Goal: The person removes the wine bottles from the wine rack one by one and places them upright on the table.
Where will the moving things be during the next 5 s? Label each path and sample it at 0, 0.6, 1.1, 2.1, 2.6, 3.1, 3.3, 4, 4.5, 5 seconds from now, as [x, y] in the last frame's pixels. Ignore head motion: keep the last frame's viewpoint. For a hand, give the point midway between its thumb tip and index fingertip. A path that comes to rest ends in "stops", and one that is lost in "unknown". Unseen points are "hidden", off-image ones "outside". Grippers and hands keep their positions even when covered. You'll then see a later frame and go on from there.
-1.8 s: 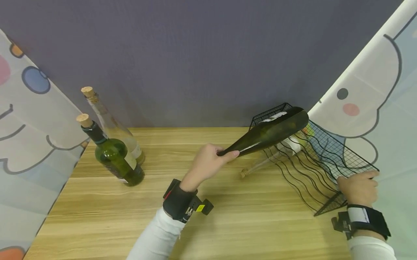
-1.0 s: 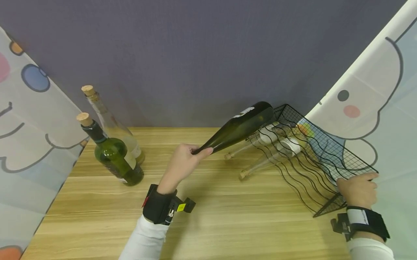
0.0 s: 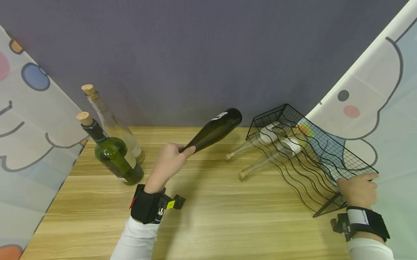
dark olive tapered wine bottle: [214, 131] [206, 137] [204, 139] [205, 144] [205, 144] [202, 143] [201, 141] [200, 136] [199, 137] [200, 141]
left hand: [192, 154] [182, 157] [181, 158] [183, 162] [185, 162] [177, 156] [177, 152] [171, 134] [163, 133] [163, 139]

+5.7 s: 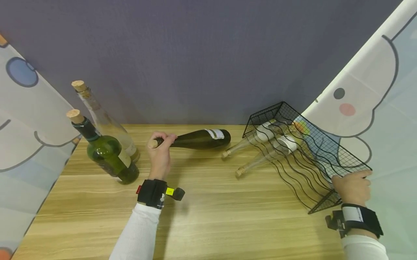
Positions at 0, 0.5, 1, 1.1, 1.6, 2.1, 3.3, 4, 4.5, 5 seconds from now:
dark olive tapered wine bottle: [197, 139] [194, 140] [194, 137] [192, 136] [190, 136] [186, 131] [191, 142] [187, 135] [193, 147] [191, 151]
left hand: [167, 139] [178, 144] [205, 157] [208, 158] [216, 158] [208, 153] [203, 143] [198, 130] [199, 125] [196, 121]

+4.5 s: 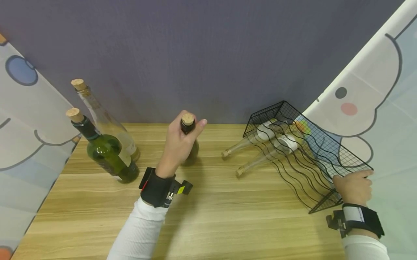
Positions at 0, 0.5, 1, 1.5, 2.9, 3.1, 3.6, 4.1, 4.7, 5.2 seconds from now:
dark olive tapered wine bottle: [194, 147] [191, 151] [190, 153] [192, 154] [188, 155] [186, 155] [184, 155] [180, 156] [172, 158] [162, 159]
left hand: [200, 124] [196, 120] [194, 117] [196, 118] [185, 119] [183, 119] [180, 120] [175, 123] [167, 125] [153, 127]

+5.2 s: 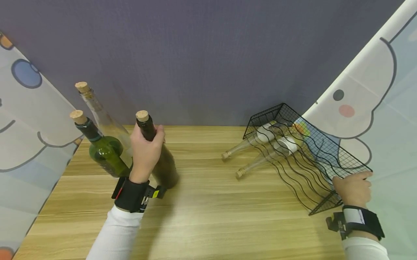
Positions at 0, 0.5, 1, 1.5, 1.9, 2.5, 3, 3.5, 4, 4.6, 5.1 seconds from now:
dark olive tapered wine bottle: [163, 160] [154, 159] [149, 159] [142, 162] [134, 167] [124, 171] [119, 174] [111, 177] [110, 176] [106, 174] [106, 174]
left hand: [155, 129] [145, 128] [139, 129] [130, 133] [120, 139] [106, 144] [102, 146] [91, 149] [92, 142] [61, 129] [70, 115]

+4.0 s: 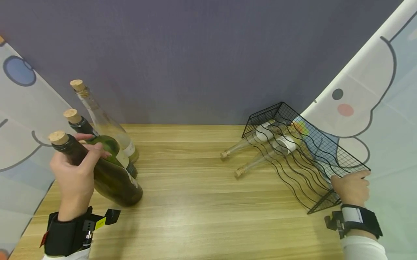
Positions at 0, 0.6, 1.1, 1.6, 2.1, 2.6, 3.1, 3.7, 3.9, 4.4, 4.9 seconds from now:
left hand: [88, 142] [55, 129] [65, 115] [141, 113] [192, 124] [218, 141] [223, 144] [230, 148] [231, 149] [236, 151] [231, 156]

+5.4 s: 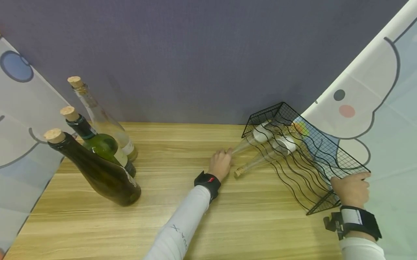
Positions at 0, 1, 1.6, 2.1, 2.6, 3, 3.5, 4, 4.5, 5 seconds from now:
small clear bottle with white label: [253, 139] [249, 140] [248, 140] [248, 141] [246, 142] [246, 143] [243, 144] [242, 145] [240, 146] [238, 147]
left hand: [233, 156] [228, 153] [228, 154] [228, 155] [227, 156] [226, 159] [224, 162] [221, 163] [219, 165] [217, 167]

